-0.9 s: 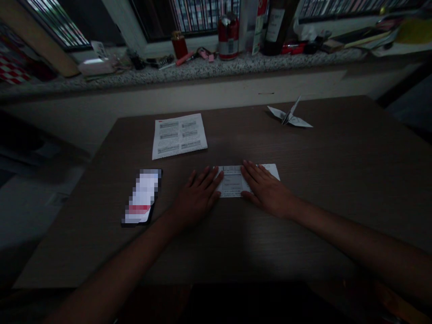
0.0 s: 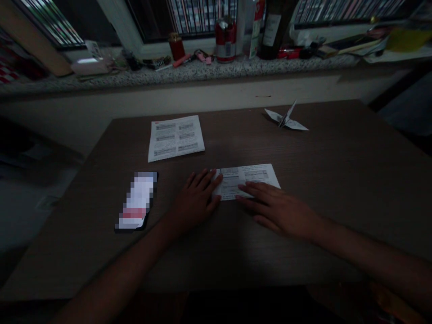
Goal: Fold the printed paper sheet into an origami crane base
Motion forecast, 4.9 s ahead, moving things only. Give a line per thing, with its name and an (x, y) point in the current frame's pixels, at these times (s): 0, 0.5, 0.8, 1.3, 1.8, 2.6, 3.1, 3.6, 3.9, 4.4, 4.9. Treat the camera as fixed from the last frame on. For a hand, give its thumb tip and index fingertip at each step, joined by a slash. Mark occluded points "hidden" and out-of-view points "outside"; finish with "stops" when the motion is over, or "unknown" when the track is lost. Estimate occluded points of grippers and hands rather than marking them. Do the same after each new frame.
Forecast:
printed paper sheet: (243, 182) (243, 182) (245, 185) (250, 192) (250, 192) (249, 200) (249, 201) (252, 187) (252, 181) (253, 177) (252, 177)
right hand: (254, 217)/(238, 199) (274, 210)/(258, 199) (271, 209)/(257, 199) (244, 185)/(250, 171) (244, 185)/(248, 176) (253, 185)/(253, 188) (254, 186)/(255, 189) (255, 174)/(255, 177) (255, 169)/(253, 161) (244, 197)/(237, 170) (255, 208)/(247, 179)

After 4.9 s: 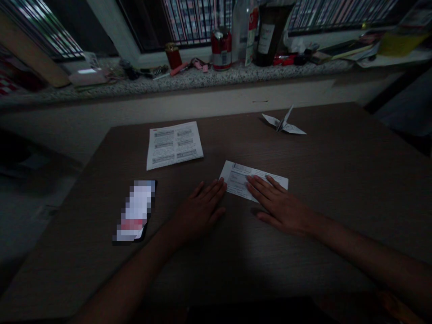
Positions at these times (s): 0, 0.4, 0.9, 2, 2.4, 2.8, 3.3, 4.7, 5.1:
printed paper sheet: (252, 184) (252, 184) (244, 180) (232, 181) (233, 182) (233, 182) (237, 179) stops
left hand: (225, 211)/(229, 187) (226, 210)/(230, 186) (235, 218)/(243, 195) (236, 217)/(236, 193) (235, 210)/(238, 196) (230, 204)/(236, 201) (224, 200)/(230, 189) (227, 206)/(235, 196) (217, 206)/(228, 196)
right hand: (255, 215)/(246, 186) (268, 219)/(258, 191) (258, 212)/(247, 188) (257, 201)/(246, 190) (260, 202)/(249, 191) (259, 205)/(251, 199) (265, 208)/(255, 195) (272, 206)/(263, 203) (274, 192)/(267, 190)

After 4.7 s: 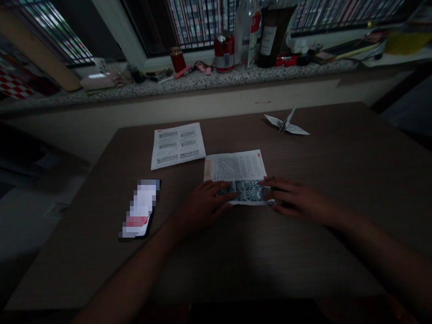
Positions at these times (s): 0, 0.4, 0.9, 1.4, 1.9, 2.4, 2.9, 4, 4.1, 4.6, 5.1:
printed paper sheet: (236, 179) (239, 179) (242, 184) (242, 190) (241, 192) stops
left hand: (229, 205)/(238, 196) (220, 205)/(231, 196) (221, 190)/(222, 186) (221, 193)/(221, 187) (220, 189)/(221, 177) (220, 187)/(221, 179) (219, 193)/(234, 187) (244, 220)/(251, 198) (245, 220)/(252, 198) stops
right hand: (274, 206)/(265, 203) (277, 193)/(270, 191) (271, 183)/(271, 182) (270, 187)/(268, 186) (269, 182)/(268, 181) (267, 180)/(265, 174) (266, 182)/(264, 177) (267, 182)/(263, 177) (267, 181)/(263, 177) (265, 180)/(265, 175) (265, 180)/(266, 179)

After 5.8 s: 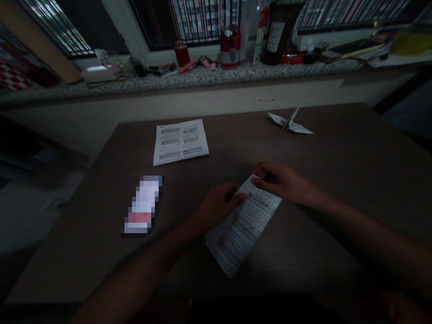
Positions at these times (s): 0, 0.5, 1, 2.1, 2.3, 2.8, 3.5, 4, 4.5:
left hand: (246, 194)/(247, 196) (239, 187)/(240, 188) (234, 180)/(233, 182) (228, 178)/(225, 183) (228, 178)/(225, 182) (228, 178)/(226, 184) (233, 181)/(229, 187) stops

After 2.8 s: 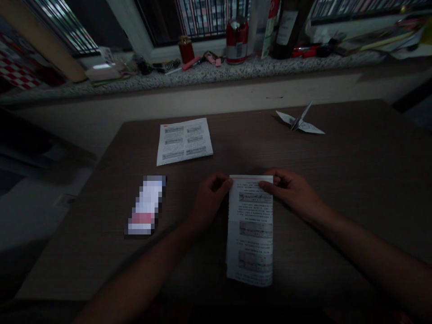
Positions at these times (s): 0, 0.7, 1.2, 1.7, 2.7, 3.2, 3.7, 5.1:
printed paper sheet: (250, 229) (251, 237) (252, 237) (252, 237) (248, 222) (250, 224) (252, 223) (260, 226)
right hand: (258, 184)/(260, 184) (253, 184)/(254, 186) (255, 184)/(254, 186) (254, 184)/(255, 186) (259, 176)/(260, 182) (260, 177)/(261, 183) (267, 170)/(260, 177) (264, 174)/(255, 181)

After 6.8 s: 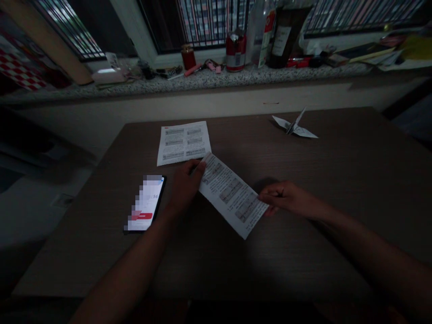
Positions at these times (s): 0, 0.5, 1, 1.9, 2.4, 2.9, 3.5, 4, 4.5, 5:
printed paper sheet: (231, 194) (248, 191) (249, 193) stops
left hand: (205, 163)/(207, 167) (222, 183)/(223, 167) (234, 204)/(244, 188) (236, 209)/(249, 199) (237, 211)/(248, 191) (238, 210)/(250, 192) (238, 211)/(249, 193) (237, 204)/(249, 193) (238, 204)/(245, 182) (227, 199)/(231, 180)
right hand: (258, 198)/(256, 207) (276, 179)/(272, 183) (271, 214)/(259, 201) (274, 214)/(262, 209) (274, 215)/(261, 211) (254, 194)/(244, 174) (255, 201)/(248, 177) (277, 199)/(267, 176) (246, 203)/(240, 178) (247, 202)/(240, 178)

